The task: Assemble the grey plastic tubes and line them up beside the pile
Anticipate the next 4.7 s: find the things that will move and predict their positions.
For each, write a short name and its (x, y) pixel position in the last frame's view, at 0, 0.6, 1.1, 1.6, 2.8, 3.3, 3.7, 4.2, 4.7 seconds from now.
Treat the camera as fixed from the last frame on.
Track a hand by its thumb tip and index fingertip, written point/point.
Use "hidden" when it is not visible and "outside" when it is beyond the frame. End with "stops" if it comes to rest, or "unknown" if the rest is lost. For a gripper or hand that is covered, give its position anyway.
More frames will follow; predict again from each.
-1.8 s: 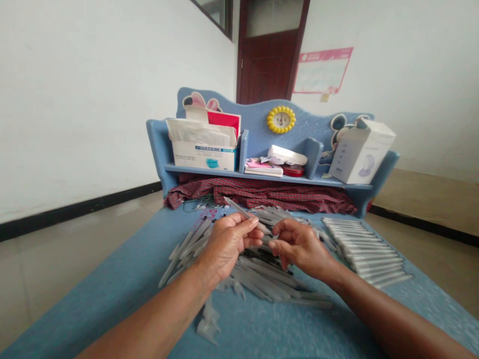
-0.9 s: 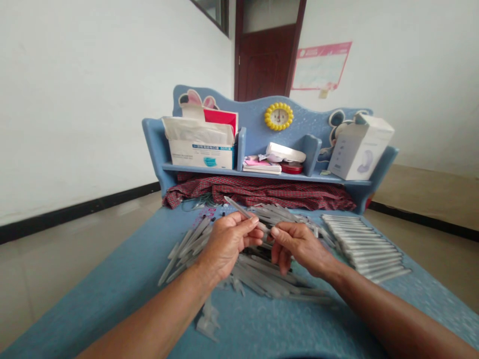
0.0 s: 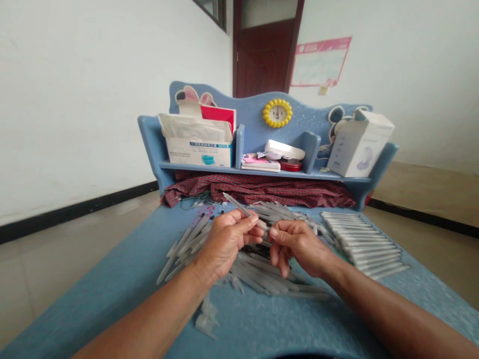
grey plastic pen tube: (248, 213) (250, 208) (250, 214) (243, 217) (258, 257) (257, 263) (258, 260) (259, 264) (259, 250)
translucent pen cap: hidden hidden hidden hidden (294, 237) (289, 245) (285, 245) (285, 249) (280, 236)
left hand: (260, 219)/(260, 220) (257, 211)/(259, 214) (253, 204)/(253, 207) (249, 204)/(251, 202) (280, 248)/(277, 262) (279, 255)/(277, 269) (278, 253)/(272, 270) (279, 255)/(266, 277) (277, 242)/(266, 262)
right hand: (269, 232)/(272, 245) (272, 230)/(273, 244) (260, 246)/(268, 257) (295, 221)/(299, 226) (298, 248)/(299, 239) (296, 250)/(296, 243) (292, 250)/(292, 245) (291, 254)/(292, 249) (287, 240)/(285, 233)

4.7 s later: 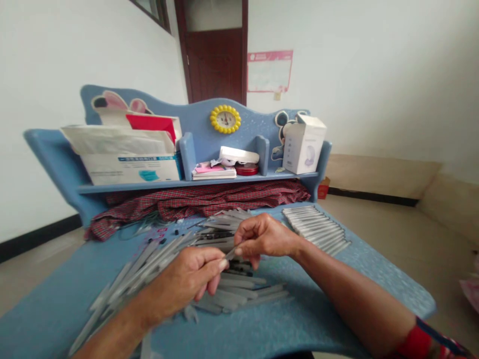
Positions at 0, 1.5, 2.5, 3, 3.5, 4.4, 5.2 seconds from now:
grey plastic pen tube: hidden hidden hidden (232, 253) (199, 236) (192, 236) (178, 231)
left hand: (229, 261)/(219, 286) (230, 259)/(231, 259) (222, 254)/(223, 257) (218, 253)/(220, 258) (210, 239)/(211, 243) (201, 235)/(203, 241) (186, 229)/(185, 235)
right hand: (235, 258)/(238, 249) (304, 215)/(301, 218) (259, 255)/(262, 253) (258, 254)/(261, 256) (230, 257)/(238, 261) (239, 264)/(241, 265) (241, 246)/(244, 248)

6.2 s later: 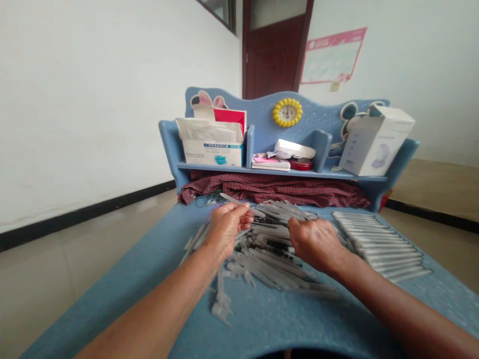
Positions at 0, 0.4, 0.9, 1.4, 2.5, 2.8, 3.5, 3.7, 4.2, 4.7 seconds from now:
grey plastic pen tube: (242, 205) (248, 213) (226, 183) (240, 193) (263, 216) (265, 216) (265, 216) (264, 217) (264, 217) (260, 212)
left hand: (251, 205)/(250, 210) (262, 213)/(266, 216) (223, 185)/(230, 181) (239, 193)/(245, 192) (271, 217)/(269, 220) (273, 217)/(269, 217) (272, 216)/(269, 218) (273, 219)/(270, 221) (272, 220)/(269, 220) (264, 213)/(264, 213)
right hand: (296, 231)/(295, 234) (294, 226)/(290, 226) (297, 242)/(297, 248) (319, 256)/(309, 259) (291, 238)/(292, 236) (288, 236)/(293, 234) (284, 237)/(291, 229) (285, 243)/(286, 232) (286, 242)/(282, 226) (282, 232)/(285, 225)

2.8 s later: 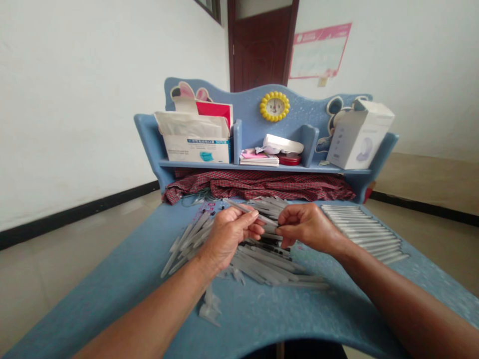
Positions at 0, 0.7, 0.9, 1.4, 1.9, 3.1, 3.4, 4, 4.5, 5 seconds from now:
left hand: (260, 214)/(257, 215) (259, 214)/(256, 215) (261, 217)/(258, 219) (259, 218)/(257, 218) (251, 211)/(251, 211) (254, 212)/(252, 213) (254, 211)/(252, 213) (257, 212)/(255, 211) (257, 211)/(257, 210) (245, 197)/(243, 201)
right hand: (276, 233)/(281, 230) (272, 234)/(279, 226) (274, 240)/(274, 229) (273, 239)/(270, 224) (270, 229)/(273, 222) (270, 220)/(273, 232) (271, 220)/(272, 235) (274, 215)/(276, 233) (274, 219)/(277, 233) (275, 225)/(281, 238)

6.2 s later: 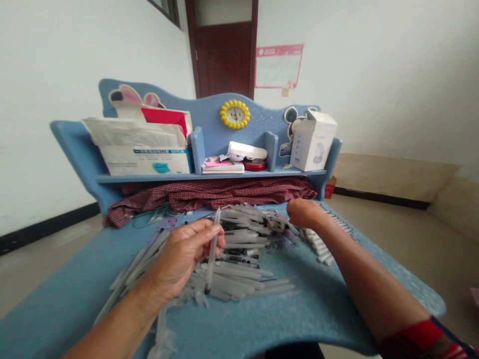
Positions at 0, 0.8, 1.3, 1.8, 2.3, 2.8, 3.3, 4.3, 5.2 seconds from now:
grey plastic pen tube: (213, 250) (216, 258) (217, 261) (218, 262) (219, 264) (222, 274) (215, 272) (210, 273) (208, 274)
small black end plug: (207, 291) (207, 300) (207, 304) (206, 305) (206, 308) (200, 316) hidden hidden hidden
translucent pen cap: hidden hidden hidden hidden (275, 224) (250, 222) (244, 237) (239, 246) (237, 245)
left hand: (222, 229)/(224, 236) (229, 235)/(229, 248) (229, 239)/(230, 251) (231, 239)/(231, 252) (232, 241)/(231, 255) (240, 253)/(236, 273) (240, 253)/(235, 269) (235, 256)/(228, 277) (235, 249)/(236, 265)
right hand: (293, 218)/(289, 215) (303, 227)/(293, 219) (304, 234)/(295, 227) (302, 236)/(298, 231) (277, 229)/(275, 232) (255, 220)/(254, 219) (252, 236)/(250, 232) (243, 244)/(246, 243) (242, 238)/(243, 239)

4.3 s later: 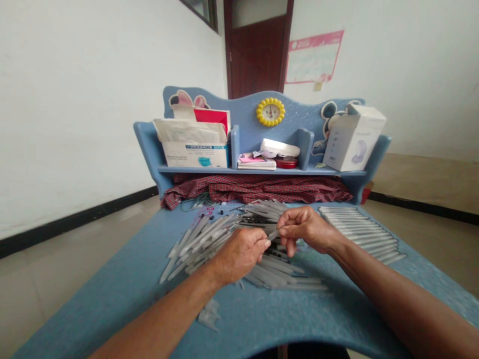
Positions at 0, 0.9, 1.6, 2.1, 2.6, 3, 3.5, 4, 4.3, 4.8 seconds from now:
grey plastic pen tube: (249, 254) (247, 255) (251, 251) (252, 252) (253, 251) (251, 243) (262, 245) (338, 202) (382, 252) (382, 253)
small black end plug: hidden hidden hidden (229, 275) (231, 274) (231, 271) (249, 278) hidden hidden hidden
translucent pen cap: (274, 234) (272, 234) (274, 232) (273, 232) (272, 232) (270, 218) (275, 213) (327, 188) (365, 258) (367, 260)
left hand: (270, 243)/(264, 261) (270, 236)/(270, 251) (270, 236)/(266, 252) (270, 241)/(266, 252) (270, 241)/(266, 252) (266, 231)/(263, 242) (275, 230)/(271, 244) (274, 230)/(271, 239) (275, 234)/(272, 239) (274, 236)/(271, 237)
right hand: (279, 233)/(280, 233) (277, 228)/(277, 229) (279, 226)/(279, 228) (279, 226)/(277, 227) (278, 225)/(276, 227) (273, 227)/(271, 234) (272, 226)/(270, 230) (339, 198)/(336, 202) (385, 241)/(379, 244) (382, 248)/(380, 254)

